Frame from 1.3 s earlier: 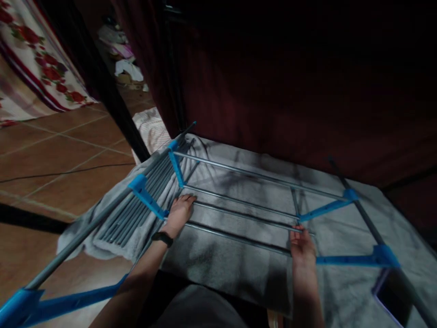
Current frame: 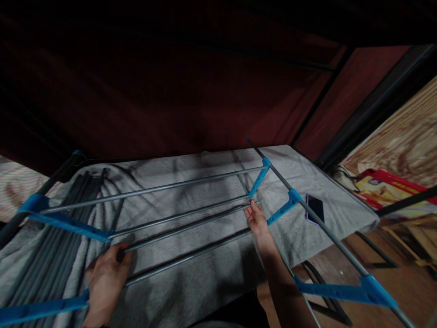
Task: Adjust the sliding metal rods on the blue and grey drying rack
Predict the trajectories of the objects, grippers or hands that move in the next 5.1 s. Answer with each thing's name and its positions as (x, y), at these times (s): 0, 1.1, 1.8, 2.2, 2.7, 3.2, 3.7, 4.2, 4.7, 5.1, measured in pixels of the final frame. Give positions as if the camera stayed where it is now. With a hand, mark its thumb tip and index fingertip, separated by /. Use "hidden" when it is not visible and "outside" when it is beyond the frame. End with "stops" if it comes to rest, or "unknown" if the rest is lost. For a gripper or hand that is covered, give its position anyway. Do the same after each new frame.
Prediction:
grey metal rod: (193, 224) (195, 223) (194, 224) (191, 225) (201, 227) (200, 227) (193, 229) (190, 229) (196, 233) (198, 233)
left hand: (129, 250)/(128, 246) (130, 251)/(130, 247) (127, 251)/(127, 247) (125, 252)/(126, 248) (147, 250)/(155, 244) (160, 248)/(169, 239) (158, 247)/(168, 240) (158, 247)/(168, 238) (173, 248)/(174, 245) (173, 247)/(174, 246)
right hand: (251, 202)/(256, 207) (252, 202)/(256, 199) (253, 203)/(259, 202) (254, 203)/(259, 203) (252, 208)/(256, 208) (243, 213)/(244, 210) (217, 222)/(219, 218) (224, 216)/(225, 214) (230, 216)/(231, 215) (237, 215)/(237, 212)

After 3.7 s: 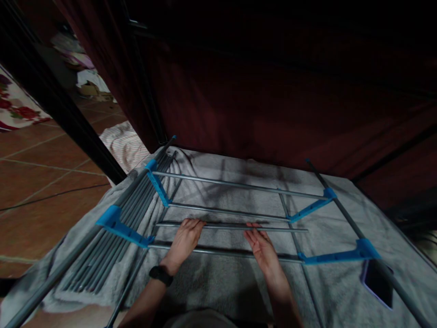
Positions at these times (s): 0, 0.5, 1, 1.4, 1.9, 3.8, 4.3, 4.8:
left hand: (200, 228)/(208, 226) (200, 229)/(208, 225) (210, 235)/(211, 233) (211, 234)/(211, 234) (212, 236)/(212, 233) (211, 232)/(211, 230) stops
right hand: (256, 232)/(257, 228) (262, 228)/(262, 226) (266, 231)/(267, 231) (272, 233)/(273, 230) (279, 235)/(279, 233) unknown

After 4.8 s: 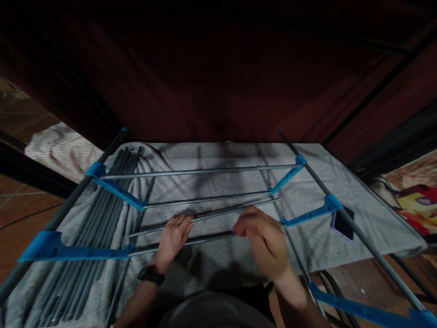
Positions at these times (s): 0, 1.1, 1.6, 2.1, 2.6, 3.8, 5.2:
grey metal rod: (210, 215) (207, 214) (215, 216) (217, 217) (220, 216) (220, 215) (217, 217)
left hand: (193, 223)/(193, 221) (184, 222)/(185, 220) (177, 223)/(182, 219) (178, 224)/(181, 221) (173, 224)/(179, 222) (176, 226)/(180, 221) (177, 225)/(180, 219)

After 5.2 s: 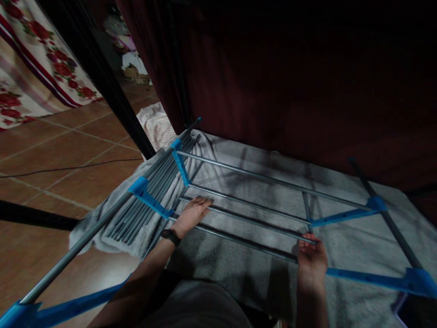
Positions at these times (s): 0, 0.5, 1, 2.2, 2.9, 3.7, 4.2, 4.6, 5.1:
grey metal rod: (244, 220) (243, 214) (284, 216) (247, 209) (235, 203) (241, 210) (247, 217) (246, 218) (252, 220)
left hand: (208, 210)/(212, 206) (209, 207)/(211, 206) (211, 204)/(213, 200) (207, 190)/(210, 188) (194, 196)/(192, 190) (187, 193)/(189, 188) (190, 193)/(189, 192) (192, 204)/(196, 196) (191, 204)/(194, 200)
right hand: (315, 240)/(317, 242) (309, 233)/(309, 231) (295, 220)/(293, 214) (229, 207)/(224, 199) (304, 233)/(316, 232) (313, 235)/(315, 239) (312, 240)/(317, 241) (315, 240)/(316, 242) (316, 242)/(318, 243)

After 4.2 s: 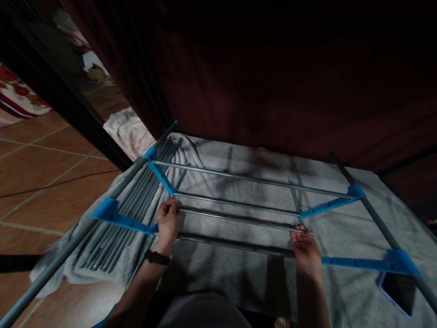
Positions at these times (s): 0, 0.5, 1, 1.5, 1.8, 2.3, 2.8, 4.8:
grey metal rod: (239, 220) (239, 220) (244, 222) (244, 221) (245, 221) (243, 222) (243, 222) (228, 215)
left hand: (176, 204)/(175, 202) (180, 215)/(183, 205) (179, 215)/(182, 209) (179, 213)/(183, 209) (179, 213)/(184, 210) (180, 213)/(184, 209) (180, 213)/(184, 207) (171, 205)/(168, 207)

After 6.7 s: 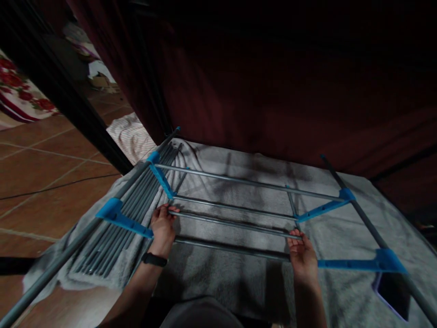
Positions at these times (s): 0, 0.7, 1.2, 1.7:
right hand: (300, 235)/(302, 235) (311, 239)/(306, 240) (311, 240)/(307, 240) (301, 237)/(302, 236)

